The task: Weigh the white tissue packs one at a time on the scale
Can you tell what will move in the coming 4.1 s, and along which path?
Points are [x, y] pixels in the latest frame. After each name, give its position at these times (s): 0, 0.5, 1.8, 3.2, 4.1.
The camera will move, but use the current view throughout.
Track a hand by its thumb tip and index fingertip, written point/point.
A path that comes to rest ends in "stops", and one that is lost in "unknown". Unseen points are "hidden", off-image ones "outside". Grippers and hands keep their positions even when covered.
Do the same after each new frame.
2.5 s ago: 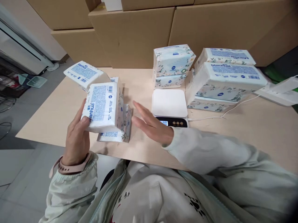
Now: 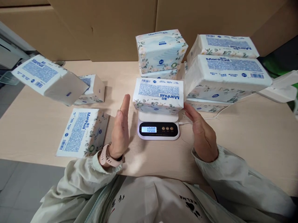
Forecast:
white Manhua tissue pack: [158, 95] [158, 95] [158, 95] [115, 88] [110, 92]
white Manhua tissue pack: [83, 132] [83, 132] [83, 132] [83, 132] [157, 97]
left hand: [120, 108]/[132, 94] [119, 107]/[130, 92] [123, 106]/[129, 90] [25, 185]/outside [143, 127]/[147, 97]
right hand: [193, 122]/[186, 104] [190, 120]/[185, 102] [195, 119]/[188, 102] [114, 109]/[113, 103] [163, 126]/[173, 95]

